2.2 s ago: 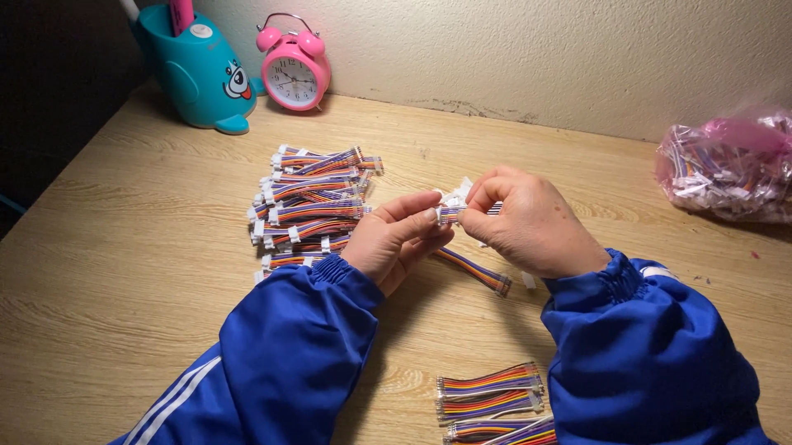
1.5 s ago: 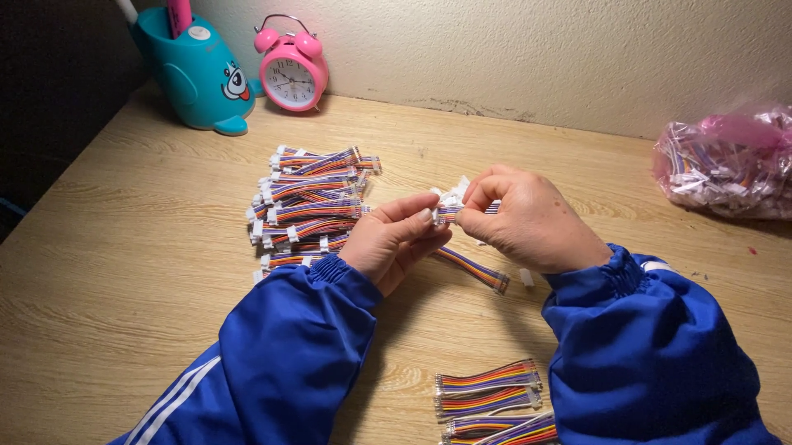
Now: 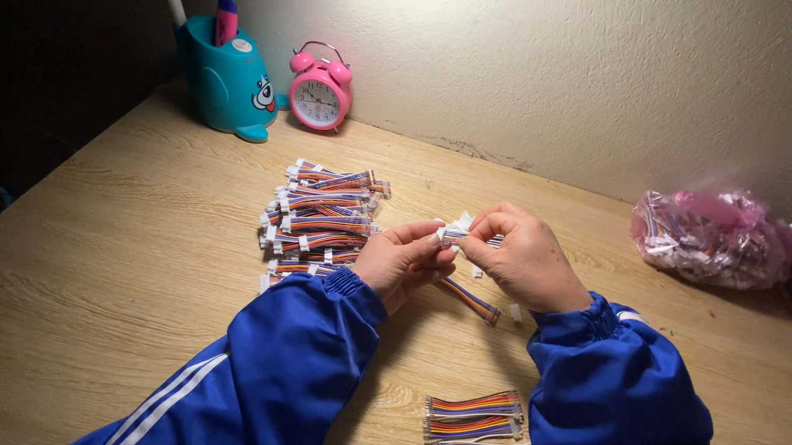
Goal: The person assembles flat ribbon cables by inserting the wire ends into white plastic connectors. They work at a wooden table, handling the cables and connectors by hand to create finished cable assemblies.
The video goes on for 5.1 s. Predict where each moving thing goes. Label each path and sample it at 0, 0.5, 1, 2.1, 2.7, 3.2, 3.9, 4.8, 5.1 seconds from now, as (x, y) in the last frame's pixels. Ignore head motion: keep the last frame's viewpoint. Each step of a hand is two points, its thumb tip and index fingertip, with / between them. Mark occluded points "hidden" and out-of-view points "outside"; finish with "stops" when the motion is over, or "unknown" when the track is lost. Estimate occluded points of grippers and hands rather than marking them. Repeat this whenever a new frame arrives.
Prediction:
multicolored ribbon cable: (490, 240) (490, 237) (489, 240) (490, 241) (488, 243) (485, 246) (484, 243) (478, 244) (463, 233)
right hand: (462, 247)/(471, 255) (463, 245)/(469, 252) (460, 245)/(470, 253) (460, 244)/(470, 251) (460, 244)/(470, 252) (456, 248)/(466, 256) (452, 241)/(456, 248) (442, 251)/(451, 245) (446, 244)/(454, 248)

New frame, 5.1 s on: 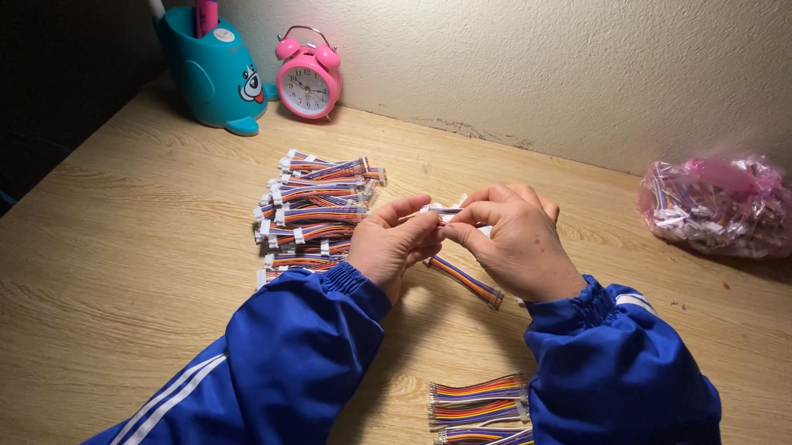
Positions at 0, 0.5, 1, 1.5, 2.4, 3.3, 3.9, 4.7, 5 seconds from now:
right hand: (443, 227)/(452, 231) (449, 221)/(452, 227) (458, 220)/(460, 224) (455, 221)/(459, 226) (452, 230)/(451, 236) (458, 224)/(460, 231) stops

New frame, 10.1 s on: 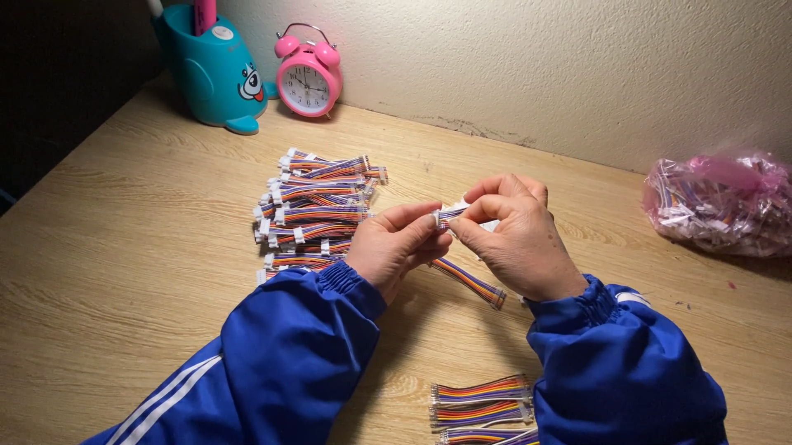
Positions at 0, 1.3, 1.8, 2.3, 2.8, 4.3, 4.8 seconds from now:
multicolored ribbon cable: (455, 215) (453, 213) (451, 212) (460, 232) (454, 232) stops
left hand: (437, 218)/(440, 202) (436, 215)/(439, 202) (439, 218)/(435, 201) (453, 232)/(453, 211) (439, 224)/(449, 209) (432, 208)/(440, 208) (432, 214)/(437, 210)
right hand: (459, 226)/(463, 232) (457, 224)/(457, 228) (447, 223)/(450, 228) (447, 242)/(448, 234) (436, 243)/(445, 248) (440, 239)/(444, 240) (442, 241)/(444, 238)

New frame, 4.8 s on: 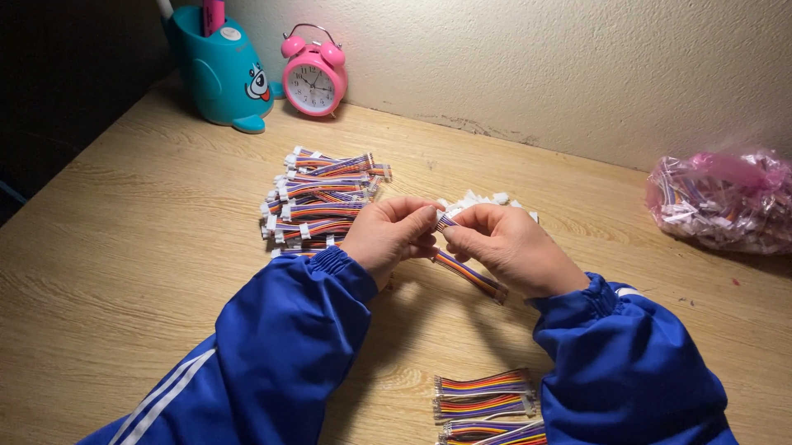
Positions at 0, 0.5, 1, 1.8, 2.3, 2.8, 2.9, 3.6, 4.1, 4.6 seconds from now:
white plastic connector: (438, 218) (430, 213) (435, 216) (437, 218) (441, 222) (441, 221) (441, 221) (424, 204) (415, 197) hidden
right hand: (445, 236)/(447, 234) (450, 236)/(454, 228) (447, 238)/(449, 237) (443, 239)/(449, 238) (450, 239)/(452, 239) (445, 236)/(453, 239) (443, 236)/(451, 240) (445, 227)/(446, 241) (448, 239)/(449, 245) (484, 238)/(485, 230)

